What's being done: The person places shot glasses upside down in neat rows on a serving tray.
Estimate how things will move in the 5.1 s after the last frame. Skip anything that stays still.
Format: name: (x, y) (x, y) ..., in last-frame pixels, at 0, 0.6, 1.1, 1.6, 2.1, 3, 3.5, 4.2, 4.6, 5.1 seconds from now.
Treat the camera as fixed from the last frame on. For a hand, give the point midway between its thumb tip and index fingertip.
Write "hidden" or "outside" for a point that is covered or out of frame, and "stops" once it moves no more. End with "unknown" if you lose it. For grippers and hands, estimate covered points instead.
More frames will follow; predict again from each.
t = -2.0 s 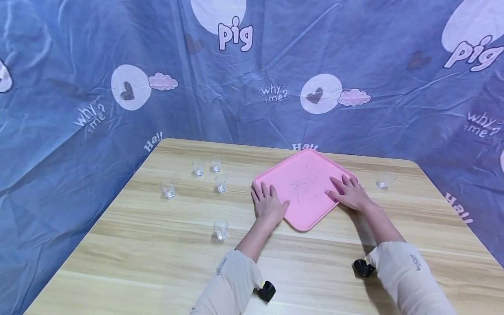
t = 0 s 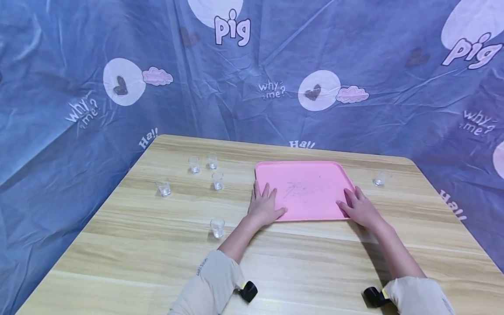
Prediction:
pink serving tray: (304, 191) (307, 191) (309, 191) (314, 195) stops
right hand: (348, 196) (350, 195) (352, 194) (359, 196) (361, 198) (402, 178) (391, 179) (388, 182) (387, 184) (384, 181)

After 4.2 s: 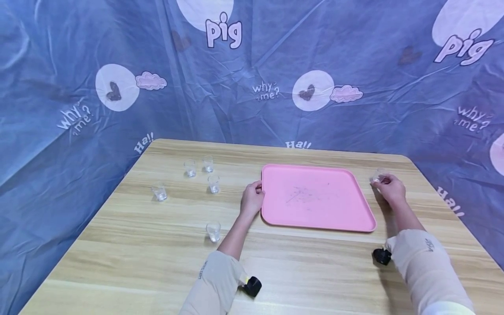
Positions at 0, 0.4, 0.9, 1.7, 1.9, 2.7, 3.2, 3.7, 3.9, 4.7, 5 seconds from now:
clear shot glass: (376, 177) (376, 177) (373, 178) (368, 177) (366, 179) (359, 185) (353, 185) stops
right hand: (385, 181) (384, 183) (381, 180) (375, 182) (372, 185) (368, 190) (369, 189) (369, 181) (365, 179) stops

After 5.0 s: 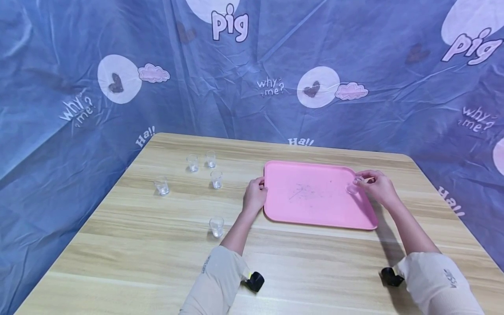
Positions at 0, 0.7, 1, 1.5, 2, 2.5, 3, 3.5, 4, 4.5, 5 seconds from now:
left hand: (270, 183) (270, 182) (270, 182) (270, 183) (271, 183) (289, 169) (241, 201) (226, 220) (227, 235) stops
right hand: (365, 179) (364, 179) (374, 173) (377, 192) (375, 197) stops

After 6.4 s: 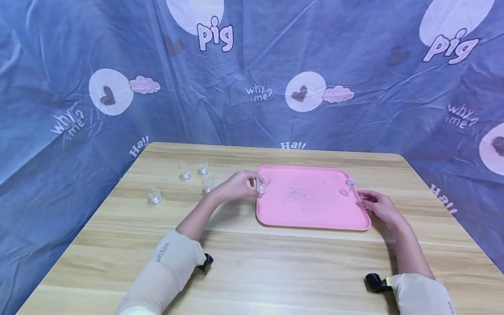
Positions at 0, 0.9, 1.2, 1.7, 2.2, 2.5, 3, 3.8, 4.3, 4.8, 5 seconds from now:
clear shot glass: (262, 185) (297, 178) (309, 179) (320, 182) (322, 183) (318, 184) (326, 184) (335, 185) stops
left hand: (267, 192) (300, 184) (311, 186) (320, 188) (322, 184) (326, 181) (337, 180) (346, 181) (349, 179) (328, 168) (314, 165)

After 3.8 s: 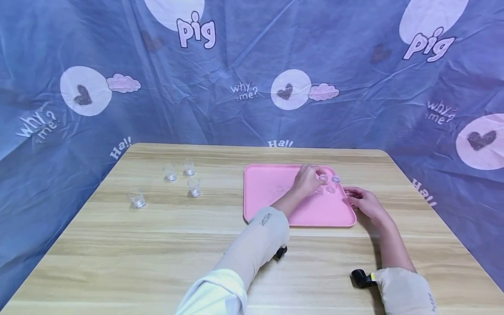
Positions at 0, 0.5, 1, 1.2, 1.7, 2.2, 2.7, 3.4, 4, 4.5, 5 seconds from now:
left hand: (332, 179) (335, 176) (314, 166) (301, 164) (259, 158) (211, 161) (197, 175) (198, 190) stops

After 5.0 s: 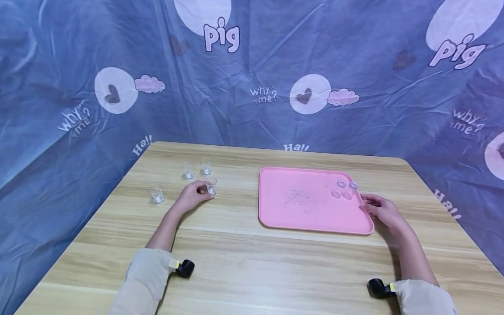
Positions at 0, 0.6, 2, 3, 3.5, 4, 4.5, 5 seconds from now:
clear shot glass: (211, 186) (213, 187) (246, 174) (294, 172) (313, 176) (325, 183) stops
left hand: (216, 192) (217, 193) (252, 179) (299, 177) (318, 184) (330, 189) (326, 189) (326, 183)

